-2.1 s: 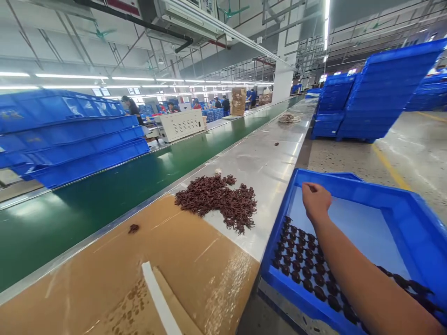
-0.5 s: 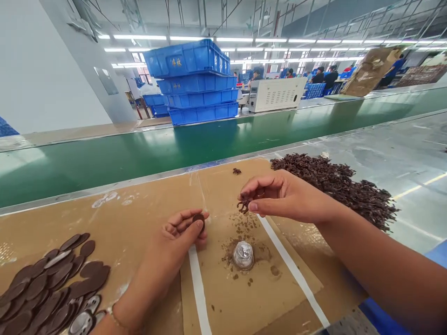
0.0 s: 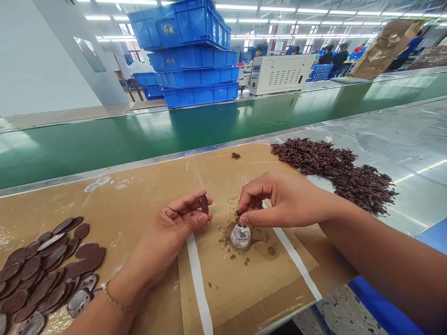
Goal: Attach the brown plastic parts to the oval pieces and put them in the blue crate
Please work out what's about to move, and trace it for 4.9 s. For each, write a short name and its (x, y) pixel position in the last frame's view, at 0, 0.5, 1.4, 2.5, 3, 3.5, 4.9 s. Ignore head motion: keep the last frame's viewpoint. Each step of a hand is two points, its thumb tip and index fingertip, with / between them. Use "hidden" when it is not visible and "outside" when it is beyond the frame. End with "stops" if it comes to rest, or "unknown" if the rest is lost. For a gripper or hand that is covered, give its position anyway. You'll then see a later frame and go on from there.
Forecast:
brown oval piece: (204, 204) (204, 205) (205, 207) (210, 210) (210, 215) (211, 216) (206, 236)
small brown pronged plastic part: (240, 220) (237, 216) (237, 216) (227, 200) (219, 207) (217, 213) (212, 231)
left hand: (211, 211)/(207, 192) (213, 213)/(207, 195) (215, 214)/(207, 196) (215, 221)/(213, 196) (212, 227)/(215, 204) (217, 227)/(217, 204) (217, 226)/(208, 223)
right hand: (240, 223)/(242, 221) (241, 224)/(243, 224) (245, 225)/(246, 226) (229, 197)/(229, 194) (224, 206)/(221, 207) (221, 216)/(217, 216) (210, 242)/(220, 254)

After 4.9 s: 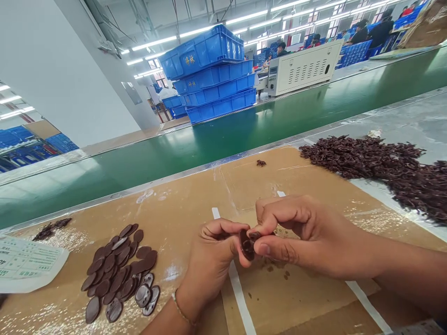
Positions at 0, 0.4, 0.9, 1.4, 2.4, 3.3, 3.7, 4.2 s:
left hand: (255, 236)/(244, 233) (256, 236)/(244, 232) (258, 241)/(244, 234) (259, 241)/(245, 234) (262, 242)/(250, 236) (257, 238)/(245, 236) (265, 239)/(247, 233) (261, 234)/(248, 231)
right hand: (252, 251)/(262, 263) (252, 250)/(262, 263) (253, 252)/(262, 260) (256, 255)/(262, 263) (255, 253)/(263, 263) (254, 255)/(259, 260) (252, 257)/(263, 254) (256, 253)/(264, 251)

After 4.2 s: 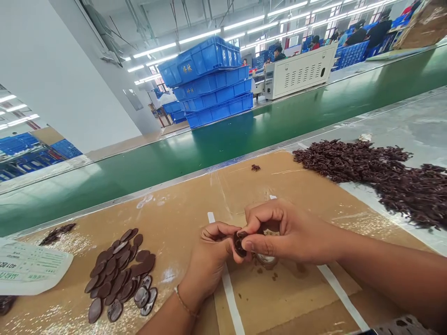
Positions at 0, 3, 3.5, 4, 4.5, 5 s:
brown oval piece: (239, 245) outside outside hidden hidden hidden
small brown pronged plastic part: (242, 240) outside outside hidden hidden hidden
brown oval piece: hidden hidden hidden (211, 203) (210, 212) (221, 208)
small brown pronged plastic part: hidden hidden hidden hidden (298, 159) (275, 188)
right hand: (239, 256)/(250, 255) outside outside (324, 176)/(327, 176) (303, 165)/(303, 163) (279, 192)/(270, 186)

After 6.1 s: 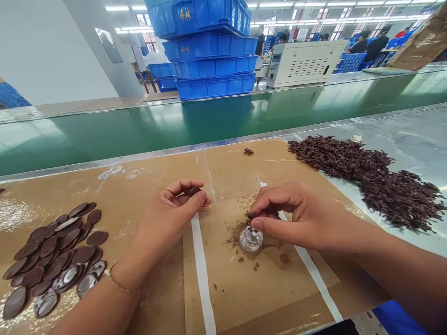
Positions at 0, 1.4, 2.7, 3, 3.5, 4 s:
brown oval piece: (193, 193) (203, 189) (241, 221) stops
left hand: (211, 190)/(202, 187) (217, 198)/(209, 174) (253, 237)/(245, 202) (254, 235)/(246, 203) (253, 237)/(245, 207) (255, 230)/(245, 206)
right hand: (253, 224)/(253, 228) (257, 229)/(260, 232) (258, 221)/(251, 217) (256, 223)/(250, 220) (251, 226)/(254, 240) (250, 226)/(252, 238)

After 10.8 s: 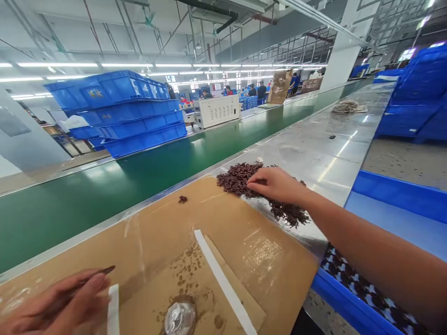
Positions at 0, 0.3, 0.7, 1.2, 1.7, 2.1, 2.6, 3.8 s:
brown oval piece: hidden hidden (99, 320) (111, 316) (131, 300) (137, 301) (140, 300) (133, 316)
small brown pronged plastic part: hidden hidden hidden (199, 193) (175, 269) (169, 310) (168, 319) (160, 284)
right hand: (250, 183)/(250, 185) (227, 194)/(229, 190) (233, 194)/(235, 193) (192, 194)/(201, 190) (174, 275)/(177, 265) (168, 320)/(175, 316) (170, 328)/(176, 324) (153, 296)/(163, 280)

